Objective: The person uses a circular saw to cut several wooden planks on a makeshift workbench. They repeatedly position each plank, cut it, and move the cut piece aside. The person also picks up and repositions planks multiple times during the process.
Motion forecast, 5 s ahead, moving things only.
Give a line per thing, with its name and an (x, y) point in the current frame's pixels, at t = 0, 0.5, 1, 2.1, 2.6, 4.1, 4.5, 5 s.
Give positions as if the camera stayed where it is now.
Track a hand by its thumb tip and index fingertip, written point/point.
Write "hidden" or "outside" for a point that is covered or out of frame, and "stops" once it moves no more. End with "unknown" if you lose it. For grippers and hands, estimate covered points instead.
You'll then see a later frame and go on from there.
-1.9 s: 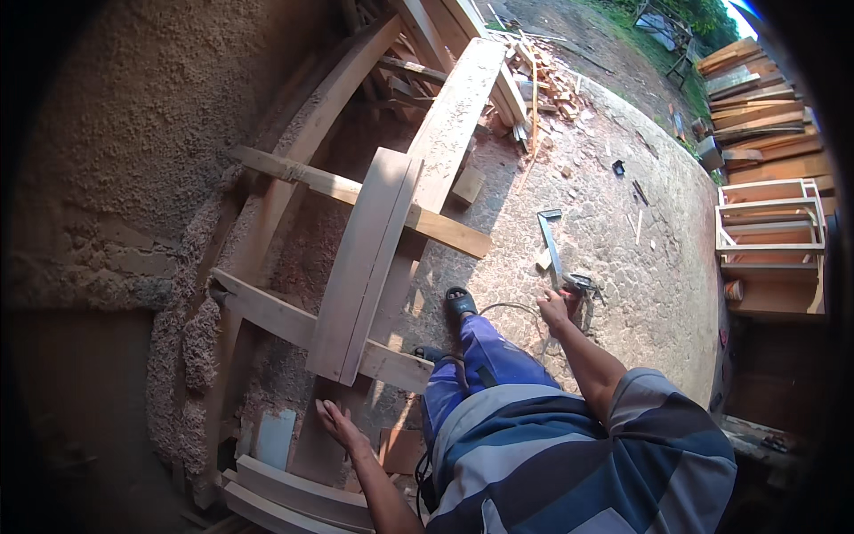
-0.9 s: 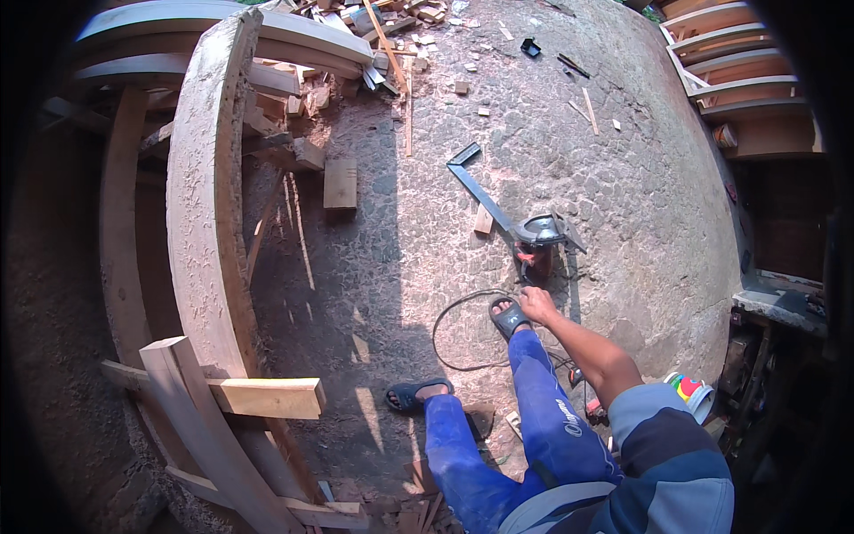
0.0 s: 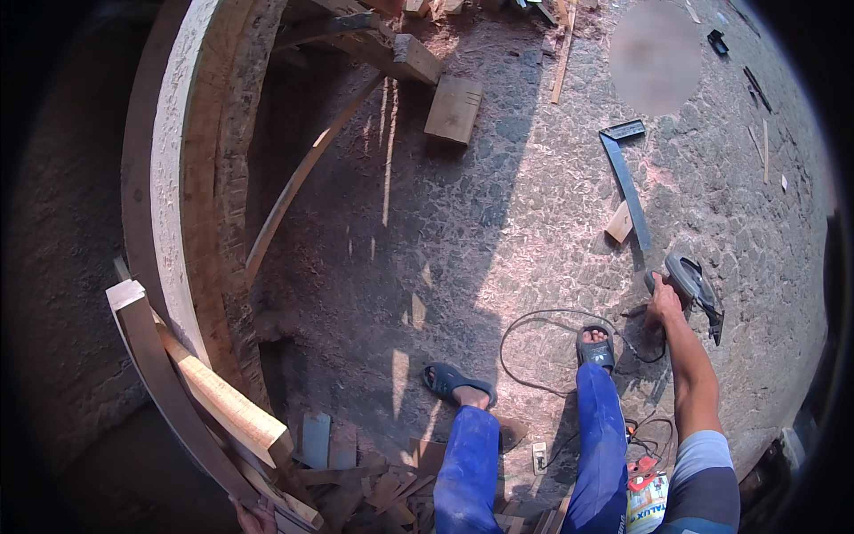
red and grey circular saw: (685, 294) (598, 455) outside outside (217, 533) (212, 528) stops
left hand: (227, 496)/(242, 488) (248, 473)/(259, 461) (255, 471)/(264, 455) outside (260, 490)/(236, 475) (254, 487)/(235, 477) stops
right hand: (654, 302)/(659, 274) (626, 454)/(631, 405) outside outside outside/(234, 529) outside/(233, 532) outside/(235, 525) outside

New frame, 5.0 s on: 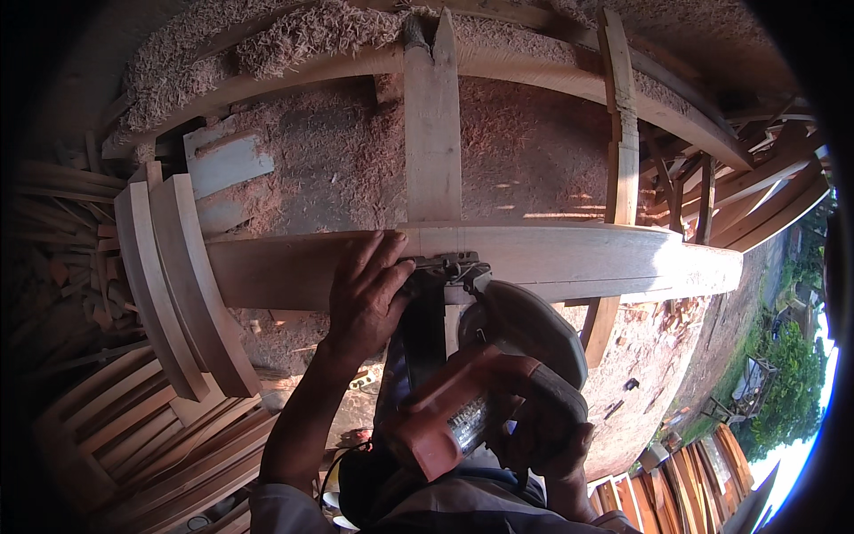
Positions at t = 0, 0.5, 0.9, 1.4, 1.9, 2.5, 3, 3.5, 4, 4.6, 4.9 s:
red and grey circular saw: (487, 371) (488, 368) (488, 365) (487, 364) (488, 355) (489, 349) (488, 344) (490, 335) (492, 328) (492, 325) (493, 314)
left hand: (407, 291)/(409, 267) (407, 289)/(410, 263) (408, 288)/(410, 261) (409, 285)/(409, 260) (410, 280)/(409, 252) (408, 272)/(408, 243) (404, 269)/(401, 233) (477, 454)/(393, 374) (482, 446)/(394, 371) (481, 453)/(392, 366) (483, 441)/(392, 353)
right hand: (596, 428)/(526, 398) (597, 428)/(526, 402) (590, 425)/(529, 403) (599, 427)/(525, 407) (605, 423)/(528, 397) (610, 413)/(532, 388) (611, 410)/(528, 381) (606, 409)/(529, 389) (612, 401)/(532, 377) (620, 403)/(532, 375) (624, 390)/(534, 364)

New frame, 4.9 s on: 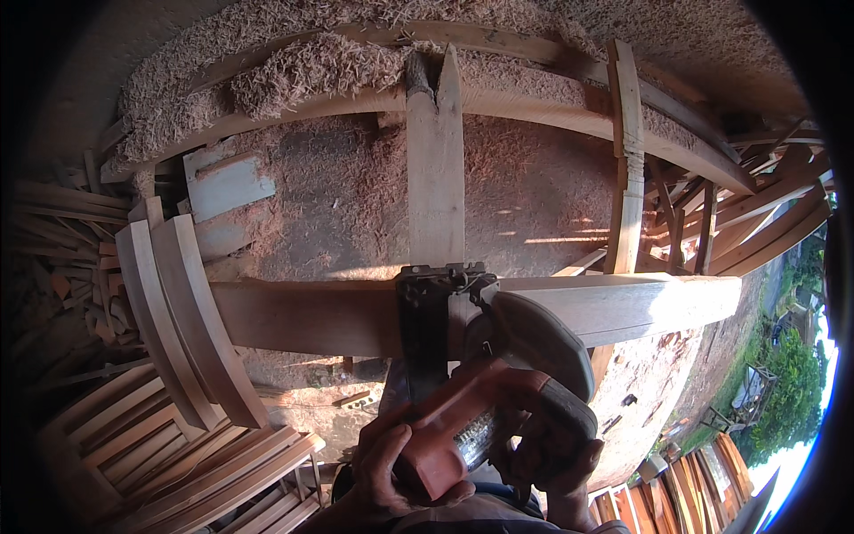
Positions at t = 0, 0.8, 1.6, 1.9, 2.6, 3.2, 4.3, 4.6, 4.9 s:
red and grey circular saw: (491, 380) (491, 371) (495, 359) (496, 354) (497, 343) (498, 332) (498, 318) stops
left hand: (479, 490)/(400, 426) (478, 485)/(395, 417) (481, 470)/(400, 403) (483, 467)/(398, 401) (488, 472)/(392, 385) (488, 457)/(398, 378) (492, 451)/(387, 353) (488, 441)/(390, 348) (477, 426)/(386, 336)
right hand: (607, 447)/(528, 416) (614, 439)/(532, 411) (617, 428)/(538, 400) (620, 424)/(536, 401) (633, 413)/(540, 390) (637, 403)/(536, 368) (634, 394)/(546, 356) (623, 392)/(542, 351) (622, 375)/(536, 335)

